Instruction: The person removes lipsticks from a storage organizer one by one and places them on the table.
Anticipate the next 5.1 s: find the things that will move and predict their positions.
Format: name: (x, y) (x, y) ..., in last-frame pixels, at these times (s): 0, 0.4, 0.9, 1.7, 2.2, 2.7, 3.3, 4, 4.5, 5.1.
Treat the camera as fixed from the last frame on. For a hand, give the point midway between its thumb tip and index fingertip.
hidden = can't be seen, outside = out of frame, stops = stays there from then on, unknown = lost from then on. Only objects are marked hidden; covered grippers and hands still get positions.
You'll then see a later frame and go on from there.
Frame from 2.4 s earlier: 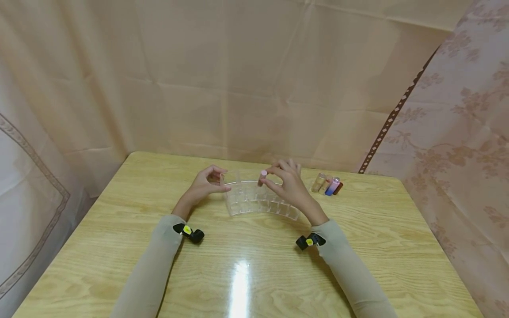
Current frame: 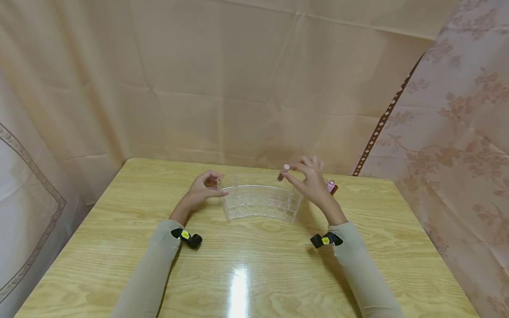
pink-capped lipstick tube: (283, 172) (290, 171) (299, 170) (311, 171) (320, 170) (325, 169) (327, 169) (343, 167) (346, 173) (345, 176)
right hand: (284, 173) (290, 172) (300, 171) (313, 172) (322, 171) (328, 170) (330, 170) (345, 169) (349, 172) (347, 175)

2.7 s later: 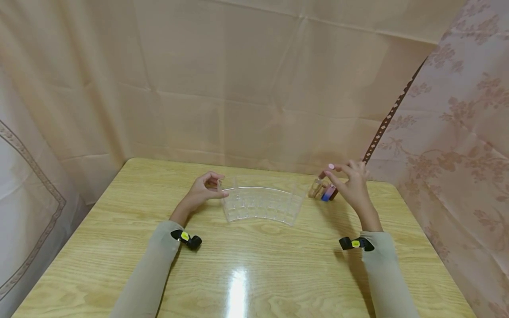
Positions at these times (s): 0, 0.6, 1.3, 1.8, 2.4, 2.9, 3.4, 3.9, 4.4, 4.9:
pink-capped lipstick tube: (326, 171) (329, 172) (344, 170) (347, 176) (346, 179) (346, 185) (344, 187) (342, 190) stops
right hand: (330, 172) (332, 173) (346, 172) (350, 175) (349, 178) (349, 184) (346, 187) (344, 189) stops

